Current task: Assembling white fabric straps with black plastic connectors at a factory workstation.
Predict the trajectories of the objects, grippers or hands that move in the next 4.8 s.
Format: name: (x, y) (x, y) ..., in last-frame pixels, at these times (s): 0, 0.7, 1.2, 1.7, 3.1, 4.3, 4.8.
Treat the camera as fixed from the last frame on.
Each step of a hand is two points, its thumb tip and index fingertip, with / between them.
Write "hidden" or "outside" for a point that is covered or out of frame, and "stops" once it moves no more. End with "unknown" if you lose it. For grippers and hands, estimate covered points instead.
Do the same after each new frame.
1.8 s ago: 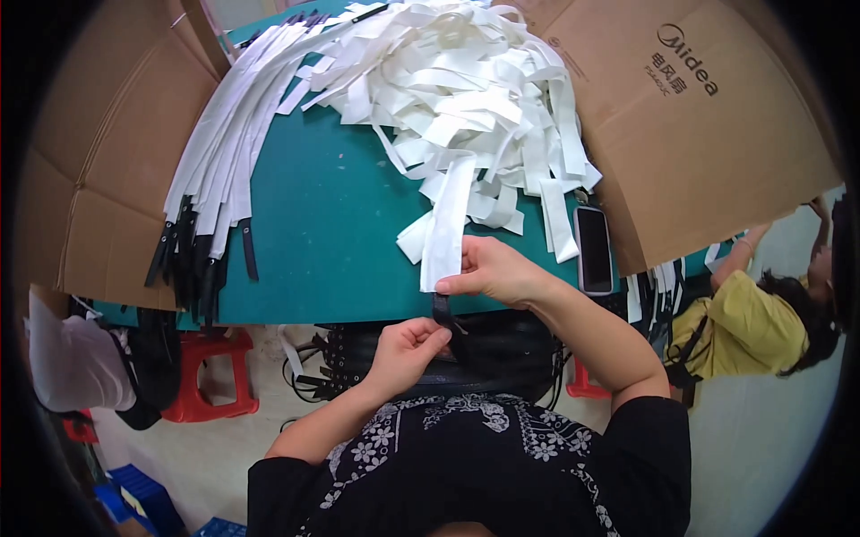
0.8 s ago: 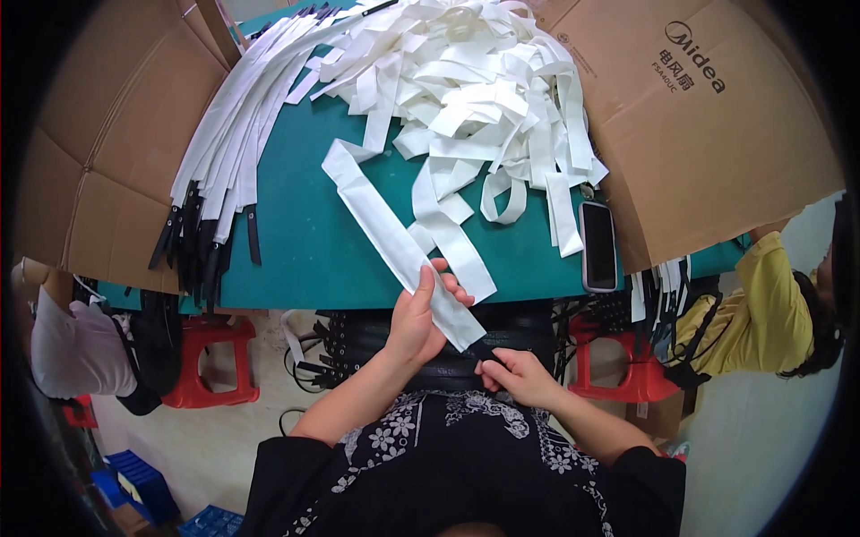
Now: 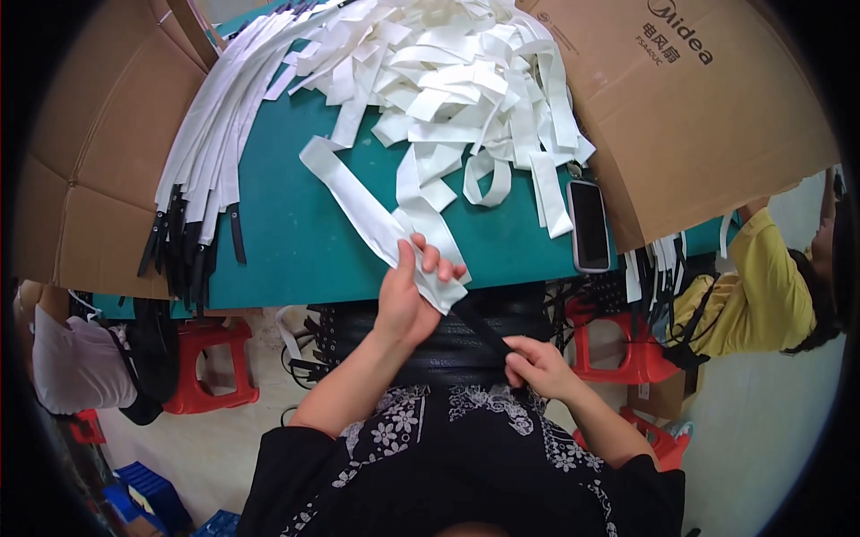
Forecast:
white fabric sleeve: (322, 158) (308, 149) (304, 160) (303, 159) (358, 211) (292, 126) (304, 129)
black strap with eyelets: (474, 322) (470, 312) (452, 296) (460, 298) (546, 355) (393, 242) (418, 257)
left hand: (399, 244)/(426, 243) (442, 262)/(442, 240) (409, 243)/(431, 241) (457, 271)/(469, 260) (519, 314)/(539, 298) (367, 191)/(383, 190) (373, 202)/(393, 197)
right hand: (507, 358)/(494, 349) (483, 333)/(484, 338) (467, 316)/(461, 315) (472, 315)/(473, 321) (548, 340)/(546, 342) (400, 252)/(398, 263) (443, 283)/(443, 299)

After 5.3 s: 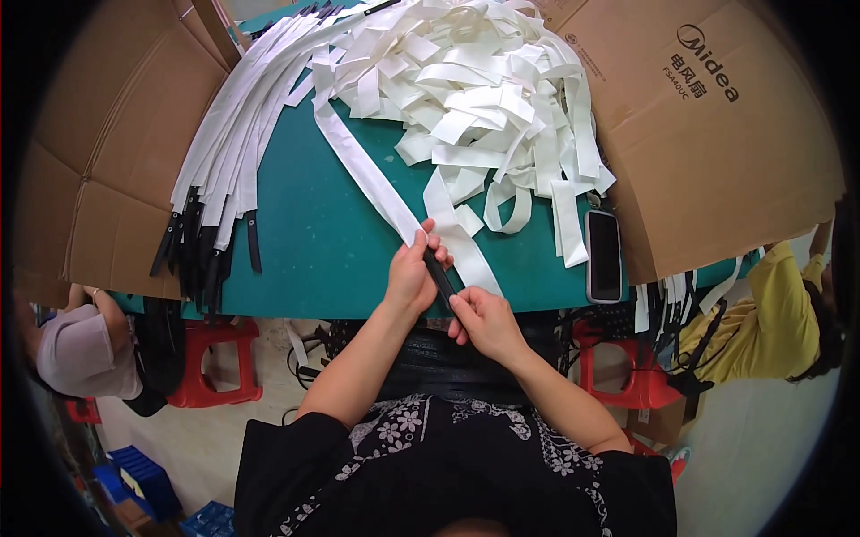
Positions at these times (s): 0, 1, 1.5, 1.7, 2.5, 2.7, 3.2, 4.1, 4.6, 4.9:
white fabric sleeve: (343, 141) (358, 146) (348, 141) (348, 139) (351, 145) (350, 147) (347, 151) (352, 150) (372, 163) (366, 161)
black strap with eyelets: (439, 277) (446, 274) (438, 263) (446, 268) (452, 261) (451, 269) (455, 276) (462, 288) (452, 300) (457, 300)
left hand: (420, 230)/(433, 226) (416, 244)/(410, 243) (411, 236)/(404, 235) (413, 235)/(405, 228) (409, 228)/(403, 224) (402, 231)/(398, 231) (408, 231)/(401, 227) (422, 246)/(419, 246) (442, 282)/(440, 272) (442, 278)/(438, 270)
right hand: (453, 299)/(454, 313) (473, 310)/(472, 322) (463, 300)/(462, 309) (473, 311)/(470, 312) (493, 305)/(492, 305) (492, 308)/(491, 308) unknown

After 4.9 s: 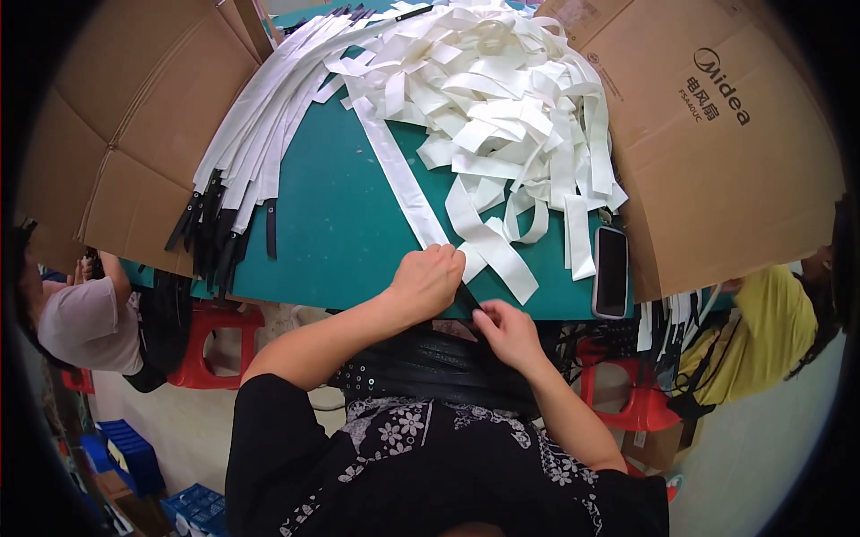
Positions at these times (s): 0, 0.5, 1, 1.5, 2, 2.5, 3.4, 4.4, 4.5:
white fabric sleeve: (390, 157) (387, 153) (384, 154) (390, 163) (379, 155) (331, 172) (283, 144) (303, 168) (303, 168)
black strap with eyelets: (466, 301) (472, 313) (473, 310) (472, 310) (455, 304) (271, 299) hidden (246, 325) (246, 325)
black strap with eyelets: hidden hidden hidden hidden hidden hidden hidden (457, 335) (524, 313)
left hand: (453, 277)/(450, 270) (456, 289)/(452, 284) (451, 287)/(451, 283) (458, 295)/(454, 291) (450, 289)/(445, 281) (297, 283)/(291, 265) (290, 118)/(292, 104) (515, 390)/(513, 404) (507, 378)/(503, 365)
right hand: (475, 309)/(480, 308) (480, 329)/(478, 338) (486, 328)/(483, 341) (470, 321)/(464, 335) (446, 306)/(440, 320) (381, 345)/(379, 338) (476, 349)/(481, 336) (472, 343)/(463, 332) (529, 325)/(523, 319)

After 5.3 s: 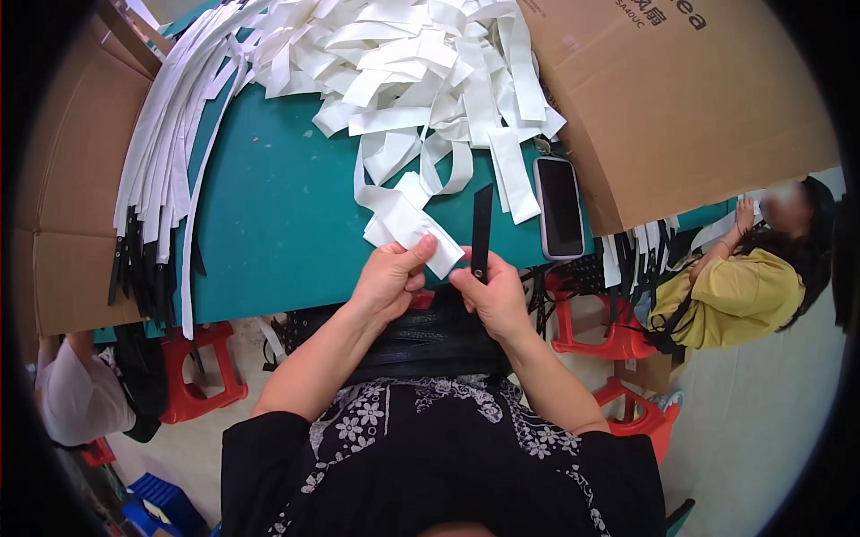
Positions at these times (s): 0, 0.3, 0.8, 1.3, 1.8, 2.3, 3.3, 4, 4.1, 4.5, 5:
white fabric sleeve: (370, 192) (354, 195) (350, 196) (352, 200) (390, 186) (408, 192) (433, 190) (322, 142) (301, 128) (288, 115) (265, 133)
black strap with eyelets: (480, 258) (449, 268) (440, 280) (440, 282) (453, 326) (501, 345) (513, 384) (454, 322) (444, 312) (407, 270) (388, 281)
left hand: (428, 231)/(433, 240) (395, 217)/(399, 232) (391, 225)/(389, 241) (406, 239)/(407, 251) (450, 298)/(453, 303) (482, 320)/(483, 325) (481, 308)/(489, 307) (259, 30)/(276, 27) (219, 2)/(230, 4) (266, 147)/(275, 179) (312, 188)/(328, 178)
right hand: (457, 268)/(458, 256) (466, 283)/(457, 290) (457, 297)/(459, 302) (451, 292)/(452, 291) (449, 297)/(457, 275) (492, 354)/(492, 340) (507, 364)/(507, 342) (463, 318)/(448, 307) (441, 294)/(426, 282) (368, 198)/(360, 191) (424, 312)/(421, 317)

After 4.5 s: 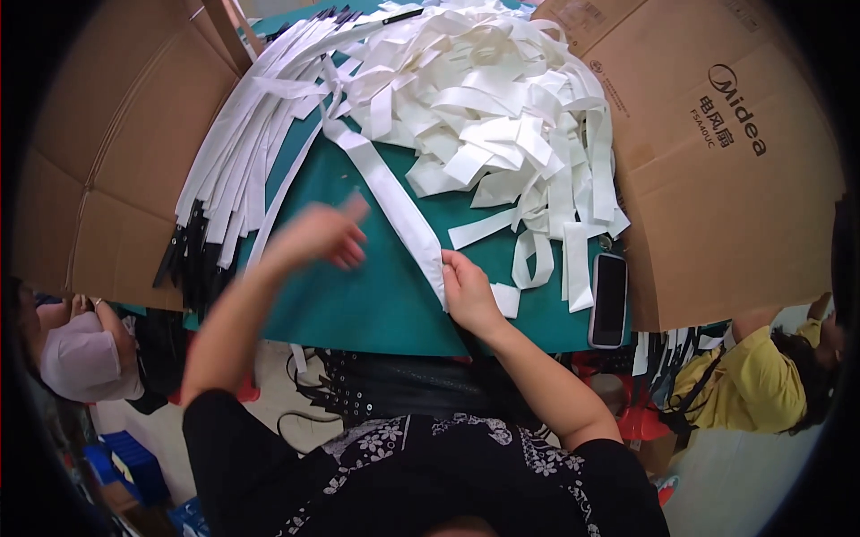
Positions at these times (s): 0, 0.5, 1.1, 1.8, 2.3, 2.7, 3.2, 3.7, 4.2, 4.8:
white fabric sleeve: (371, 164) (345, 181) (367, 188) (353, 210) (361, 213) (394, 260) (386, 250) (396, 252) stops
black strap with eyelets: (466, 338) (448, 345) (476, 355) (482, 364) hidden hidden hidden (486, 381) (484, 397) (493, 381)
left hand: (350, 195)/(350, 226) (390, 246)/(406, 239) (453, 300)/(463, 288) (446, 300)/(452, 287) (468, 323)/(472, 309) (328, 181)/(331, 178) (296, 138)/(283, 160) (469, 376)/(467, 384) (470, 380)/(470, 390) (470, 373)/(468, 383)
right hand: (442, 267)/(433, 257) (475, 377)/(469, 380) (464, 355)/(470, 360) (495, 380)/(495, 379) (481, 349)/(478, 347) (549, 386)/(549, 394) (513, 384)/(509, 388) (491, 391)/(489, 374) (486, 390)/(488, 348) (500, 398)/(496, 406)

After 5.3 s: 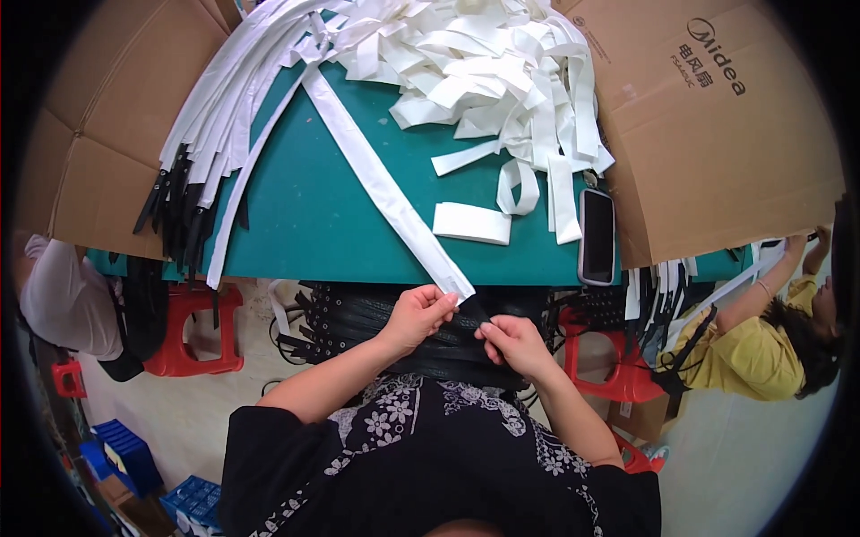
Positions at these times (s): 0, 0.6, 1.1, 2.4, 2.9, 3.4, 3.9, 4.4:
white fabric sleeve: (376, 180) (391, 180) (392, 184) (401, 213) (401, 207) (411, 222) (418, 228) (421, 225)
black strap with eyelets: (476, 310) (499, 363) (499, 358) (514, 401) (512, 385) (522, 416) stops
left hand: (454, 297)/(453, 310) (483, 346)/(481, 354) (482, 343)/(479, 353) (509, 398)/(504, 403) (498, 378)/(494, 385) (513, 413)/(509, 417) (517, 418)/(511, 420) (487, 324)/(505, 334)
right hand: (486, 329)/(481, 343) (498, 366)/(491, 375) (513, 382)/(506, 382) (518, 402)/(516, 408) (520, 398)/(513, 404) (522, 411)/(514, 416) (534, 382)/(519, 366) (517, 381)/(505, 385)

